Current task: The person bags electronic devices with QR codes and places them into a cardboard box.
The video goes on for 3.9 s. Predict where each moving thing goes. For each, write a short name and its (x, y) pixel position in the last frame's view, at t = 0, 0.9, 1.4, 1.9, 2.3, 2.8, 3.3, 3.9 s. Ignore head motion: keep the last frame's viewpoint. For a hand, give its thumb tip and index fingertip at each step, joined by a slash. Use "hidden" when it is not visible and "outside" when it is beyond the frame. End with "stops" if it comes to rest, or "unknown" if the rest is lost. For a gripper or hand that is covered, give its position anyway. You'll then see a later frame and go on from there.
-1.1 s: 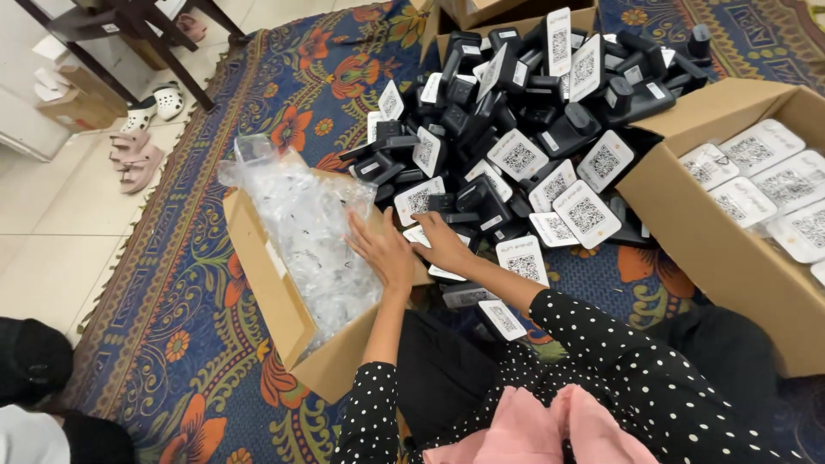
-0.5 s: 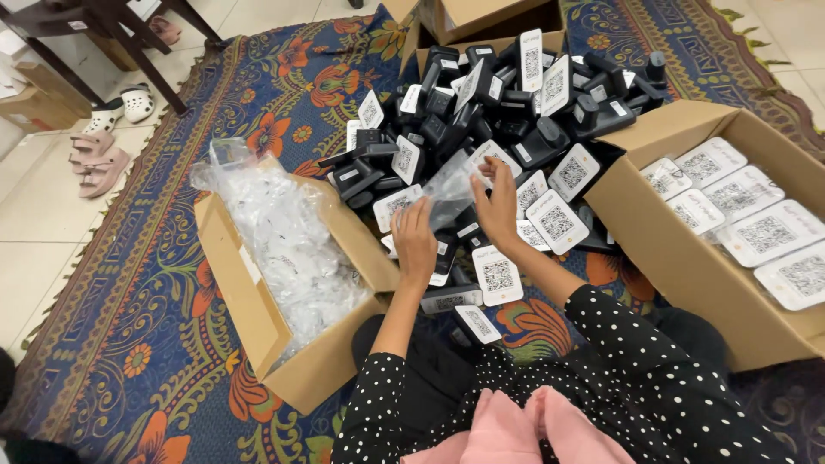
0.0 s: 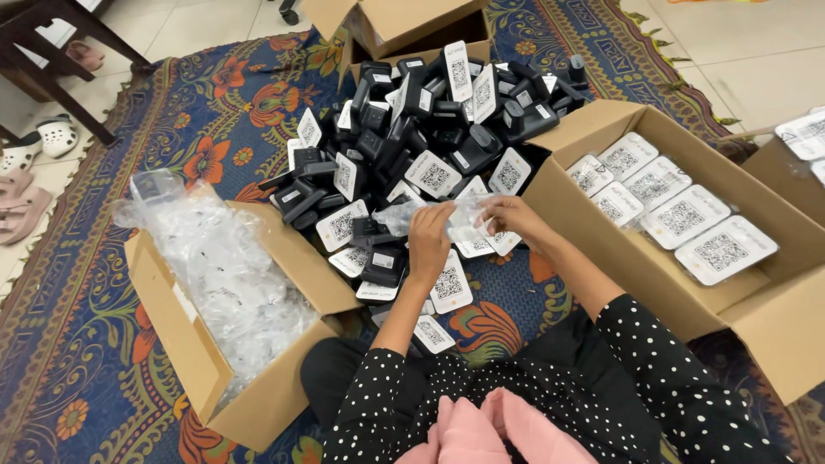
clear plastic bag: (445, 214) (492, 227) (500, 228) (504, 244) (475, 225) (434, 218) (436, 229) (437, 216)
black device with white QR code face: (498, 232) (498, 232) (498, 232) (498, 232) (498, 232) (498, 232) (498, 232) (492, 212)
left hand: (440, 227)/(451, 208) (509, 233)/(522, 221) (442, 177)/(421, 155) (449, 199)/(446, 205) (401, 199)/(402, 194) (371, 193)/(365, 189) (500, 258)/(483, 221) (477, 253)/(487, 242)
right hand: (488, 203)/(478, 211) (474, 241)/(463, 225) (488, 207)/(461, 197) (474, 216)/(440, 206) (503, 192)/(459, 190) (495, 216)/(491, 196) (499, 269)/(486, 245) (493, 241)/(496, 239)

